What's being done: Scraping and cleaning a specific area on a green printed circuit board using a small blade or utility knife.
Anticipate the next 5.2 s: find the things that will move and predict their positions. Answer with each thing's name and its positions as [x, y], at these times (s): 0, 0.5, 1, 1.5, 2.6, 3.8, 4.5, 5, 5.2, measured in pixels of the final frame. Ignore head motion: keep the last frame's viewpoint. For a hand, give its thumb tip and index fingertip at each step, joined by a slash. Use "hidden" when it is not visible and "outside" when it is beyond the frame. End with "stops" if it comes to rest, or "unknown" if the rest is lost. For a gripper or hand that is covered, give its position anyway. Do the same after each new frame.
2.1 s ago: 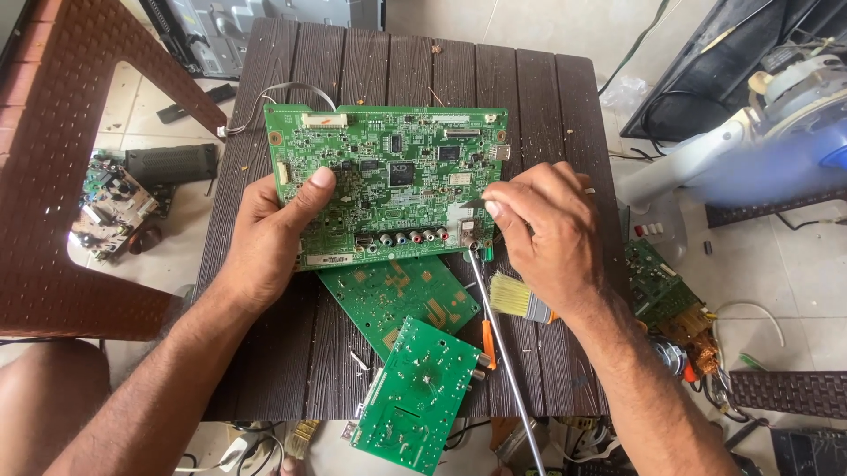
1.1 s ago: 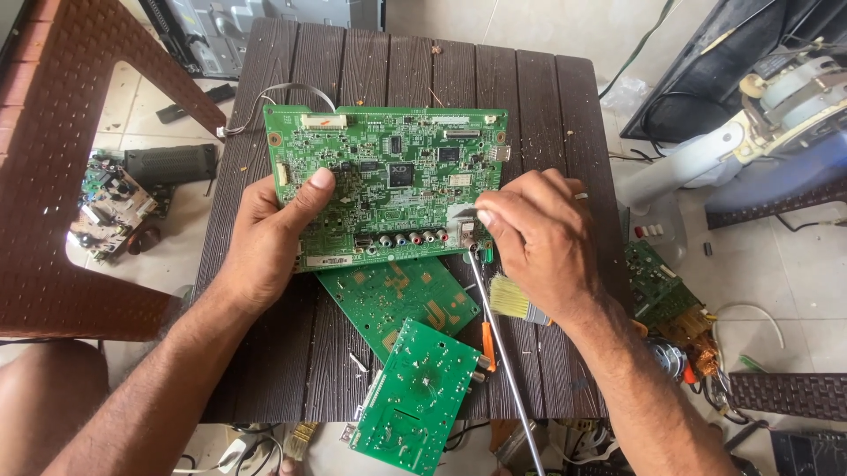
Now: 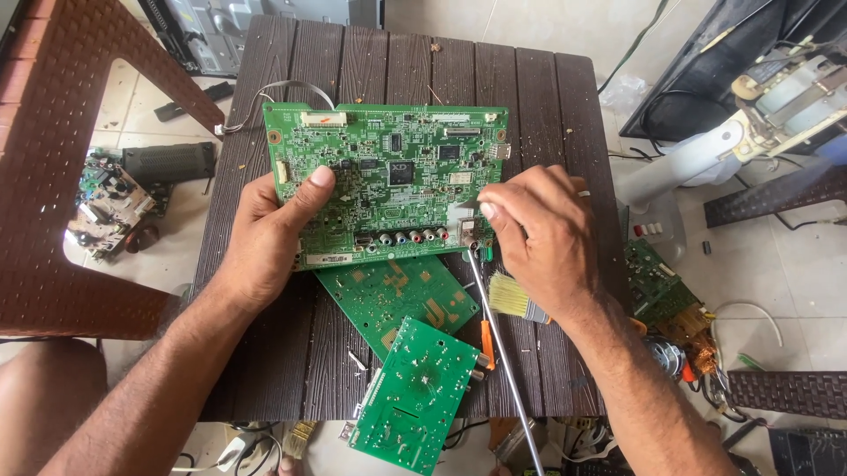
small grey utility blade: [472, 204] [479, 196] [472, 202] [471, 209] [480, 201] [472, 208] [490, 225] [495, 244] [470, 284]
left hand: [339, 156]/[334, 202] [338, 165]/[330, 208] [336, 168]/[330, 209] [337, 163]/[333, 209] [338, 161]/[332, 209] [326, 164]/[327, 205] [326, 166]/[330, 202] [324, 168]/[334, 191] [323, 174]/[336, 186]
right hand: [490, 201]/[480, 197] [496, 193]/[486, 193] [492, 197]/[479, 195] [490, 202]/[480, 199] [501, 197]/[490, 194] [493, 205]/[482, 202] [509, 223]/[502, 220] [514, 249]/[503, 245] [485, 287]/[485, 281]

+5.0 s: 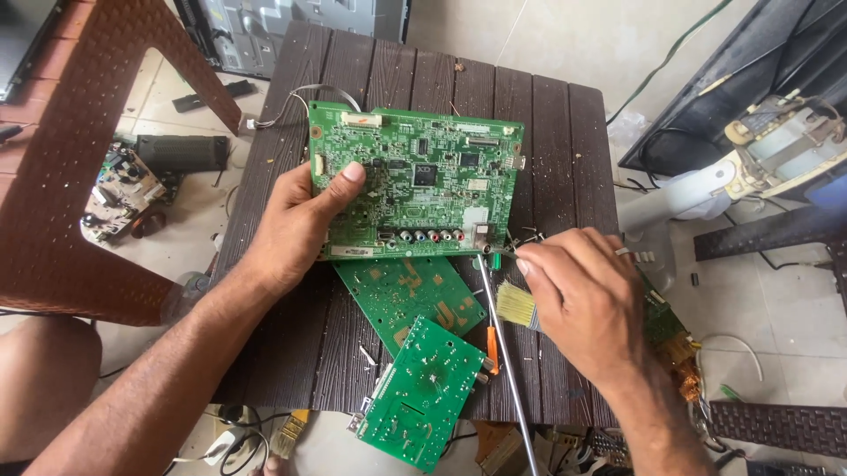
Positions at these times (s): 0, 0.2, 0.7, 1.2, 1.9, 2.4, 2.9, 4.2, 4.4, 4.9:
large green circuit board with chips and RCA jacks: [412, 182] [412, 189] [423, 193] [433, 202] [434, 206] [435, 207] [439, 208] [440, 208] [442, 207] [433, 207]
small grey utility blade: [508, 254] [484, 288] [452, 228] [402, 207] [401, 212] [409, 214] [400, 213] [390, 227] [392, 234] [398, 236]
left hand: [354, 168]/[358, 191] [354, 174]/[363, 187] [336, 164]/[324, 210] [339, 169]/[374, 194] [348, 195]/[377, 192] [350, 198]/[357, 213] [356, 200]/[370, 207] [357, 195]/[377, 191] [355, 192]/[373, 178] [354, 185]/[358, 198]
right hand: [527, 259]/[516, 255] [498, 292]/[499, 286] [468, 234]/[465, 226] [421, 201]/[421, 205] [417, 209]/[413, 203] [429, 211]/[417, 204] [422, 210]/[408, 201] [405, 220]/[391, 220] [410, 224]/[393, 224] [416, 225]/[401, 225]

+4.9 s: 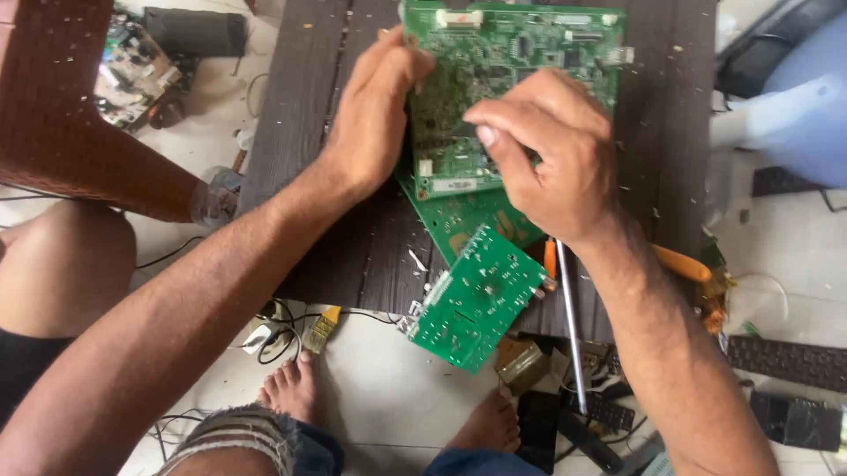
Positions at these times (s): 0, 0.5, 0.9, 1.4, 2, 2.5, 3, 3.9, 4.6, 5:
large green circuit board with chips and RCA jacks: [511, 95] [509, 107] [505, 105] [500, 110] [519, 102] [527, 100] stops
small grey utility blade: [466, 130] [475, 133] [495, 120] [508, 124] [496, 130] [487, 132] [488, 131] [482, 138] [485, 139] [483, 133]
left hand: [418, 59]/[418, 79] [414, 63]/[415, 79] [405, 60]/[403, 80] [419, 81]/[438, 78] [431, 86]/[436, 92] [441, 89]/[452, 91] [440, 89]/[440, 101] [441, 89]/[416, 107] stops
right hand: [489, 117]/[472, 115] [496, 123]/[481, 121] [523, 115]/[502, 110] [529, 117]/[512, 112] [520, 120]/[509, 118] [510, 120]/[502, 123] [511, 117]/[503, 123] [506, 123]/[498, 132] [507, 122]/[499, 133] [507, 119]/[496, 126]

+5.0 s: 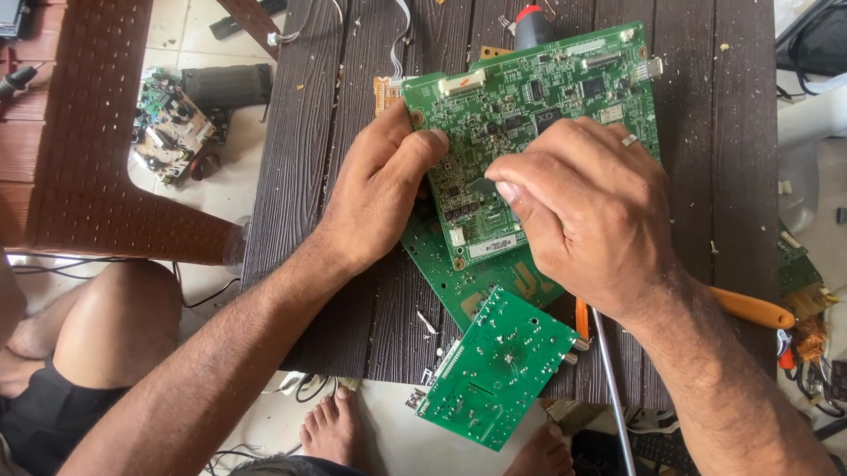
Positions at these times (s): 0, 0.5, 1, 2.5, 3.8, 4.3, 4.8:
large green circuit board with chips and RCA jacks: [537, 138] [534, 137] [533, 136] [532, 134] [530, 134] [497, 56] [494, 36]
small grey utility blade: [483, 185] [484, 197] [485, 198] [474, 240] [486, 235] [539, 159] [537, 155]
left hand: [437, 136]/[411, 162] [436, 135]/[414, 162] [433, 136]/[406, 163] [432, 132]/[409, 157] [434, 131]/[417, 152] [422, 111]/[422, 74] [417, 106]/[405, 81]
right hand: [509, 168]/[498, 176] [507, 178]/[498, 186] [514, 178]/[502, 186] [486, 216]/[486, 226] [497, 212]/[501, 224] [565, 151]/[561, 150] [562, 151]/[557, 152]

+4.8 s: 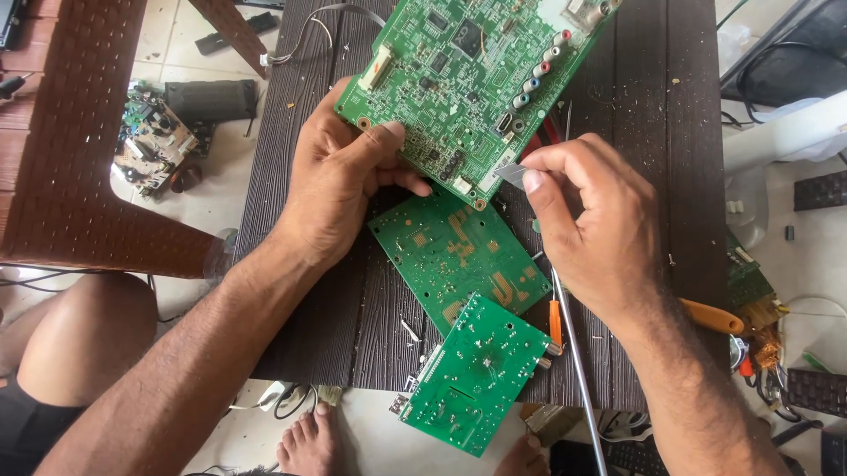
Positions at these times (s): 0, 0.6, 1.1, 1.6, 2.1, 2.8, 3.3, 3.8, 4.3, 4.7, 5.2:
large green circuit board with chips and RCA jacks: [474, 69] [473, 66] [472, 65] [472, 61] [473, 61] [482, 61] [488, 73] [493, 77] [489, 79] [485, 74] [485, 73]
small grey utility blade: [512, 175] [505, 177] [503, 180] [504, 180] [504, 179] [528, 163] [550, 149] [560, 142] [552, 146] [494, 195] [490, 196]
left hand: [403, 128]/[393, 105] [402, 128]/[396, 94] [402, 129]/[395, 95] [399, 128]/[396, 81] [399, 127]/[393, 84] [401, 130]/[395, 85] [405, 135]/[395, 91] [403, 136]/[395, 94] [401, 133]/[397, 100] [396, 130]/[396, 92] [395, 128]/[393, 92]
right hand: [535, 171]/[531, 173] [525, 174]/[524, 177] [523, 178]/[524, 180] [525, 175]/[525, 180] [527, 176]/[523, 181] [552, 164]/[549, 166] [572, 150]/[573, 154] [581, 145]/[582, 146] [567, 147]/[568, 147] [516, 195]/[512, 195] [508, 196]/[503, 199]

